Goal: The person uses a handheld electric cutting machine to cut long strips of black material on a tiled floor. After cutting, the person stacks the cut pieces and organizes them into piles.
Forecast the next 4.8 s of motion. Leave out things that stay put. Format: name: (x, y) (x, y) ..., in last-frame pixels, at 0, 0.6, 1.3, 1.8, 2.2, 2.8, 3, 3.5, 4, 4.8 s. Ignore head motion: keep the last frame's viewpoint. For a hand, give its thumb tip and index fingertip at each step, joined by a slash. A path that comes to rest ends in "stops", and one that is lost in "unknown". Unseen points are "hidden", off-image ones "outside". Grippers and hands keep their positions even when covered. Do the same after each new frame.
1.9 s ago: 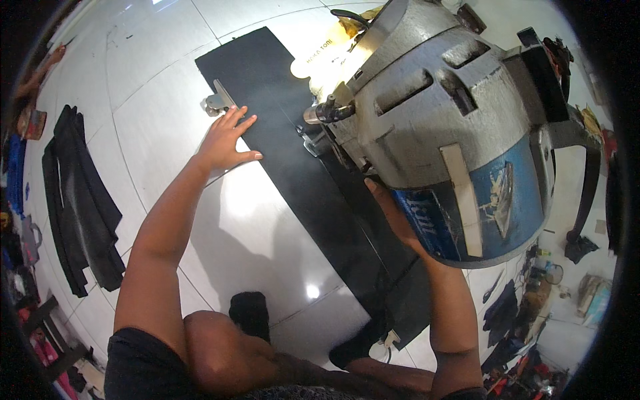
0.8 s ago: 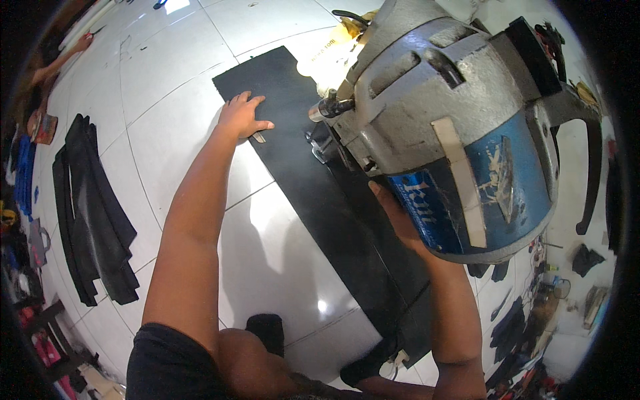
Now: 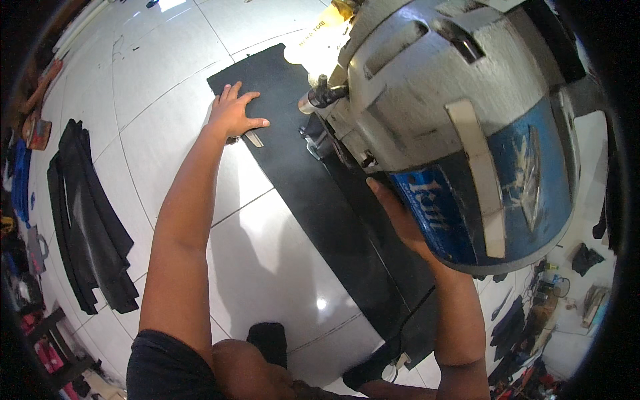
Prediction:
electric cloth cutting machine: (450, 135) (446, 128) (432, 118) (426, 107) (424, 101) (370, 58) (349, 46) (342, 28) (325, 15) (310, 2)
left hand: (265, 126)/(253, 92) (267, 125)/(256, 94) (268, 135)/(255, 106) (274, 138)/(263, 110) (274, 136)/(266, 112) (248, 124)/(240, 105) (235, 118)/(230, 103) (233, 112)/(224, 96) unknown
right hand: (376, 204)/(391, 171) (369, 183)/(393, 164) (355, 179)/(387, 147) (365, 183)/(397, 132) (361, 179)/(393, 129) (296, 130)/(345, 100) (274, 120)/(325, 87) (272, 101)/(320, 71) (262, 83)/(307, 56) (256, 62)/(294, 45)

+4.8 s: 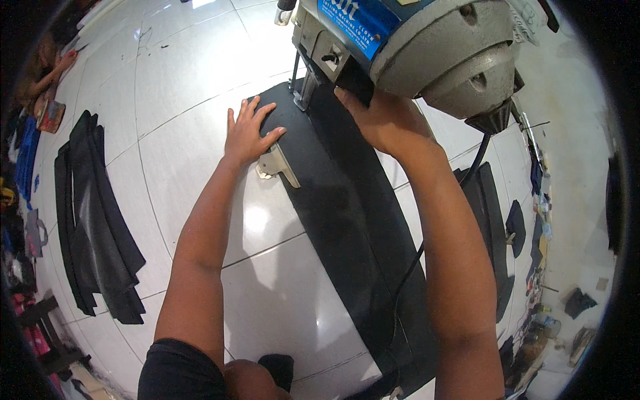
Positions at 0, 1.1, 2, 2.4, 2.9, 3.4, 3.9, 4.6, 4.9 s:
electric cloth cutting machine: (390, 35) (365, 16) (342, 4) outside outside (317, 2) (325, 18) stops
large metal binder clip: (277, 165) (277, 165) (277, 165) (277, 165) (277, 165) (277, 165) (277, 165) (298, 180) (266, 184)
left hand: (284, 131)/(271, 105) (281, 128)/(268, 103) (274, 123)/(261, 100) (250, 119)/(238, 102) (238, 121)/(229, 106) (271, 116)/(266, 103) (281, 120)/(266, 110) (331, 206)/(328, 201) (302, 219)/(283, 209)
right hand: (341, 94)/(375, 82) (323, 65)/(350, 57) (303, 39)/(330, 35) (285, 42)/(262, 4) (292, 50)/(310, 18) (329, 55)/(349, 49) (439, 289)/(442, 255) outside outside

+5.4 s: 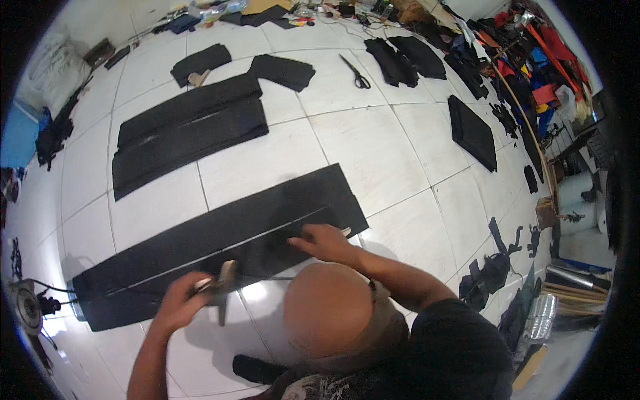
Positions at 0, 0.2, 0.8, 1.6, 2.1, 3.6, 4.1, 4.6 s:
large metal binder clip: (222, 285) (295, 241) (307, 232) (286, 154) (217, 37) hidden hidden (222, 36)
large metal binder clip: (346, 233) (346, 233) (331, 236) (294, 166) (231, 40) hidden hidden (225, 36)
long black material strip: (215, 228) (215, 228) (215, 228) (215, 228) (215, 228) (215, 228) (231, 242) (213, 227)
left hand: (209, 296)/(210, 281) (286, 231)/(284, 235) (300, 226)/(296, 224) (230, 152)/(228, 156) (165, 145)/(149, 151) (167, 150)/(151, 154) (183, 168)/(167, 172) (182, 229)/(175, 223)
right hand: (294, 243)/(306, 240) (353, 243)/(363, 251) (346, 228)/(342, 243) (297, 144)/(293, 142) (230, 34)/(228, 39) (245, 69)/(253, 66) (305, 157)/(320, 150) (339, 153)/(337, 153)

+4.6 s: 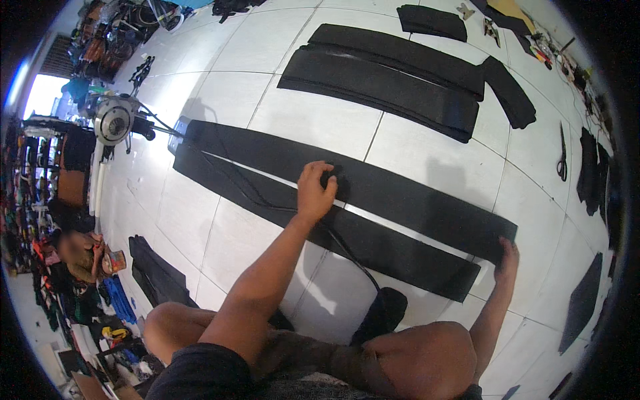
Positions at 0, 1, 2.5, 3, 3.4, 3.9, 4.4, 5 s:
long black material strip: (355, 183) (355, 171) (426, 182) stops
long black material strip: (330, 228) (330, 228) (353, 235) (323, 215) (401, 237) (398, 249) (349, 218) (357, 223)
left hand: (331, 178)/(328, 168) (258, 168)/(289, 169) (369, 241)/(370, 228) (343, 264)/(341, 247) (349, 255)/(341, 247) (317, 246)/(312, 247) (256, 212)/(277, 219) (282, 213)/(284, 212)
right hand: (504, 239)/(502, 235) (306, 157)/(335, 137) (485, 265)/(493, 272) (463, 300)/(464, 293) (564, 337)/(564, 330) (449, 312)/(478, 266) (371, 263)/(382, 257) (435, 254)/(451, 243)

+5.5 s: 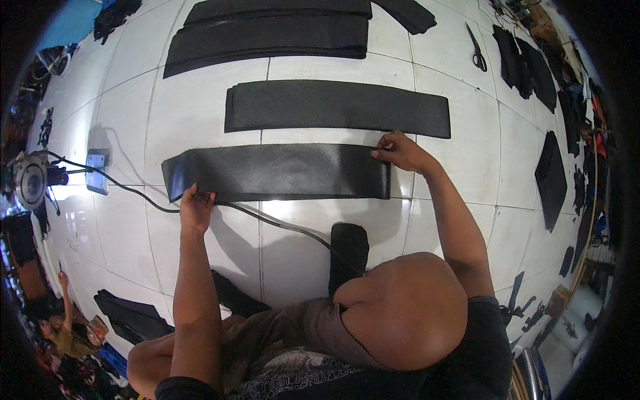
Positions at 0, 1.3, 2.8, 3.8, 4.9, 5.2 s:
long black material strip: (338, 104) (338, 104) (352, 104) (375, 73) (249, 35) (249, 35)
long black material strip: (280, 171) (313, 171) (357, 90) (372, 52) (244, 27) (244, 27)
stack of folded black strips: (278, 7) (278, 7) (278, 7) (278, 7) (278, 7) outside
left hand: (194, 186)/(200, 184) (214, 187)/(205, 194) (269, 93)/(267, 92) (237, 64)/(248, 59) (193, 57)/(186, 65) (196, 68)/(192, 68)
right hand: (374, 156)/(382, 151) (405, 171)/(410, 159) (453, 100)/(455, 106) (493, 56)/(478, 38) outside outside/(346, 0)

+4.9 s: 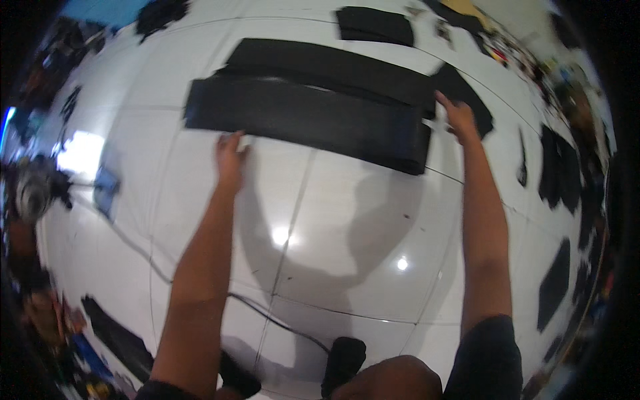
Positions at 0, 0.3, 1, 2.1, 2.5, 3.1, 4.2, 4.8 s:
stack of folded black strips: (335, 70) (358, 51) (382, 34) (332, 108) (315, 111) (253, 126) hidden hidden
glossy black folded sheet: (115, 338) (115, 338) (115, 338) (115, 338) (115, 338) (115, 338) (115, 338) (105, 324)
left hand: (239, 135)/(229, 133) (241, 169)/(235, 163) (247, 58)/(268, 58) (239, 100)/(240, 104) (216, 133)/(203, 121) (131, 358)/(129, 359) (118, 352)/(117, 357) (105, 341)/(109, 346)
right hand: (439, 94)/(449, 108) (447, 107)/(436, 110) (488, 65)/(455, 41) (436, 154)/(437, 156) (435, 145)/(433, 155) (412, 282)/(425, 258) (48, 328)/(46, 318) (68, 312)/(67, 304)

